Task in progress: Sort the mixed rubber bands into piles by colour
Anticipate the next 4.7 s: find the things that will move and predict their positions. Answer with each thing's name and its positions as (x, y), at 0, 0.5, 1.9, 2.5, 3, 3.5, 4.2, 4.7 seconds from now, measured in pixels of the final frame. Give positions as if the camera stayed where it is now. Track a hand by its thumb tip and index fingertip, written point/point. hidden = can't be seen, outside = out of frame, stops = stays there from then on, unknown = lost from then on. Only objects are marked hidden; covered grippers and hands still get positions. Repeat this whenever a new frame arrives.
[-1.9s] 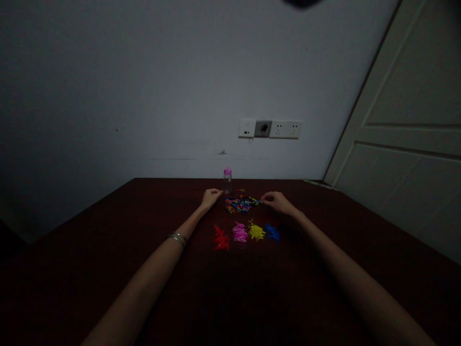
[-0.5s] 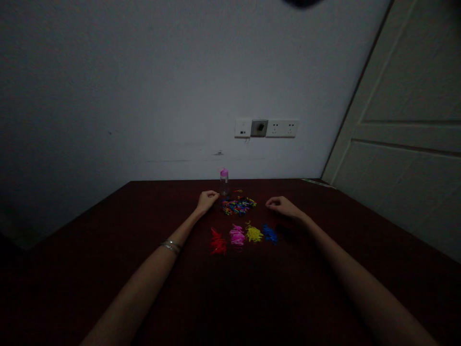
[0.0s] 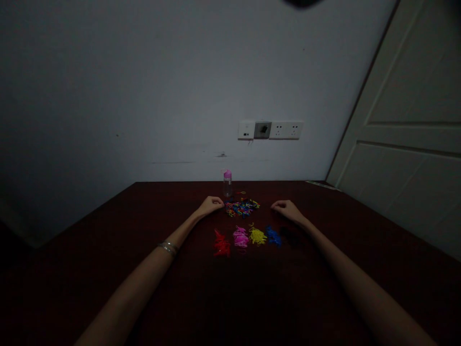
red rubber band: hidden (227, 211) (219, 230) hidden hidden hidden hidden hidden
left hand: (224, 206)/(224, 207) (227, 214)/(226, 214) (217, 229)/(219, 230) (272, 220)/(275, 222) (250, 198)/(250, 201) (218, 193)/(219, 199) stops
right hand: (274, 207)/(272, 209) (275, 208)/(272, 210) (275, 208)/(272, 210) (275, 207)/(272, 209) (275, 207)/(272, 209) (274, 207)/(272, 209) (262, 207)/(259, 205) (263, 204)/(261, 203)

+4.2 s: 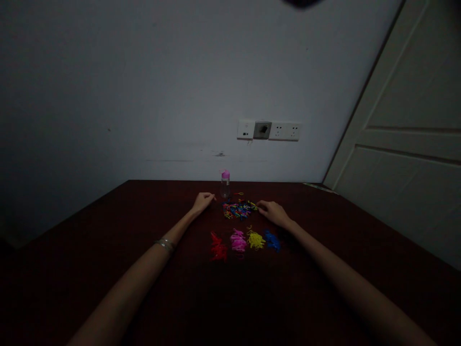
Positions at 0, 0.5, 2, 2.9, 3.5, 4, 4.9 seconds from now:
yellow rubber band: (256, 206) (257, 204) (250, 228) stops
blue rubber band: hidden hidden hidden (226, 213) (231, 210) (270, 223) hidden
left hand: (215, 195)/(215, 201) (214, 195)/(215, 200) (217, 197)/(217, 201) (222, 217)/(224, 219) (228, 211)/(231, 213) (270, 221)/(271, 221) (208, 189)/(209, 194)
right hand: (259, 209)/(256, 207) (260, 205)/(258, 205) (259, 221)/(255, 219) (273, 204)/(271, 207) stops

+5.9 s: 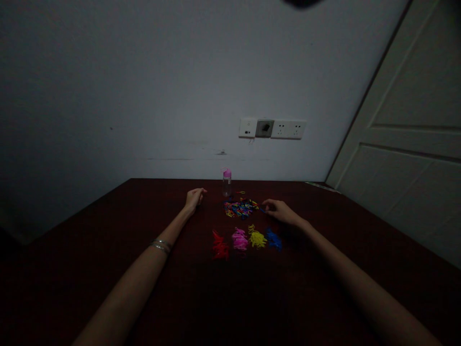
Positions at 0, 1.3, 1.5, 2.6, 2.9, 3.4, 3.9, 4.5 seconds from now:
blue rubber band: (264, 210) (267, 226) (267, 226) hidden hidden hidden hidden hidden
black rubber band: hidden hidden hidden (242, 217) (239, 215) (236, 215) (261, 224) (282, 226)
left hand: (203, 189)/(205, 192) (207, 192)/(209, 194) (213, 196)/(213, 197) (243, 219)/(240, 218) (238, 215)/(239, 217) (236, 215)/(235, 217) (260, 223)/(261, 225) (280, 222)/(283, 223)
right hand: (267, 212)/(262, 206) (274, 222)/(264, 219) (274, 214)/(267, 211) (277, 209)/(274, 208) stops

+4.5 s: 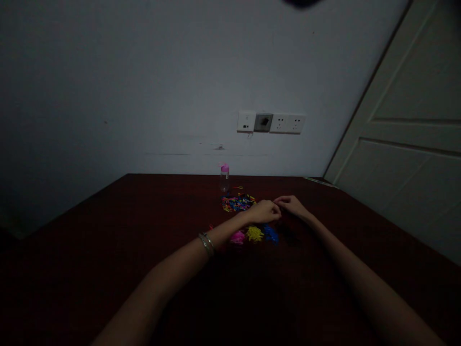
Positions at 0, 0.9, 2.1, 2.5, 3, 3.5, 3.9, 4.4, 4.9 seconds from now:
black rubber band: (279, 221) (278, 226) (284, 230) (284, 229) hidden hidden hidden hidden hidden
black rubber band: hidden hidden hidden hidden hidden (254, 204) (257, 203) (276, 210) hidden
left hand: (277, 217)/(280, 218) (217, 187)/(219, 193) (216, 188)/(218, 194) (215, 188)/(218, 194) (217, 188)/(219, 193) (217, 188)/(219, 194) (216, 189)/(219, 194) (217, 192)/(220, 193) (225, 206)/(227, 208)
right hand: (277, 203)/(274, 204) (279, 226)/(269, 206) (289, 236)/(268, 209) (292, 231)/(273, 209) (267, 207)/(266, 206) (257, 206)/(256, 207) (260, 203)/(258, 205) (280, 209)/(277, 211) (280, 211)/(278, 214)

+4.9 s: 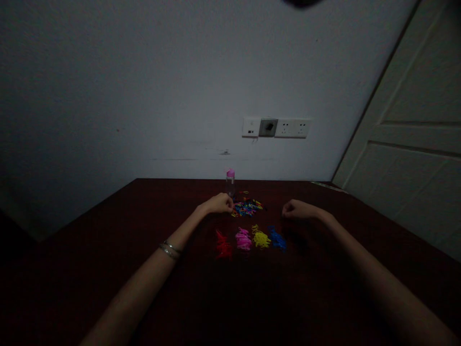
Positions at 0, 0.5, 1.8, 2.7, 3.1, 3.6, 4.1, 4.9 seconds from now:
yellow rubber band: (234, 213) (236, 213) (252, 222) (254, 228) stops
black rubber band: hidden hidden hidden (267, 208) (266, 208) (286, 223) hidden hidden
left hand: (231, 211)/(233, 212) (232, 215)/(234, 216) (251, 220)/(252, 222) (218, 188)/(219, 195) (216, 192)/(218, 199) (215, 193)/(216, 199) (215, 197)/(217, 202) (222, 213)/(226, 211)
right hand: (287, 216)/(286, 219) (286, 215)/(285, 217) (283, 216)/(282, 218) (271, 213)/(269, 207) (269, 210)/(264, 205) (291, 224)/(282, 220) (273, 212)/(270, 209) (273, 213)/(269, 208)

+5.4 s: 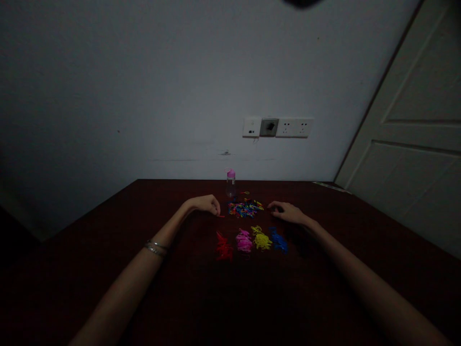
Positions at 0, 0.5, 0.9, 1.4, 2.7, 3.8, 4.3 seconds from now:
red rubber band: (220, 216) (218, 233) stops
black rubber band: hidden hidden (257, 208) (256, 208) (284, 214) hidden hidden
pink rubber band: hidden hidden (230, 206) (230, 206) (230, 206) (227, 209) (240, 213)
left hand: (216, 216)/(219, 217) (218, 211)/(218, 212) (221, 200)/(221, 202) (220, 199)/(219, 202) (227, 198)/(227, 203) (225, 212)/(225, 213) (237, 214)/(239, 216)
right hand: (273, 214)/(269, 209) (274, 211)/(271, 210) (259, 212)/(257, 209) (258, 211)/(257, 211) (289, 213)/(282, 214) (284, 206)/(279, 209) (284, 206)/(280, 209)

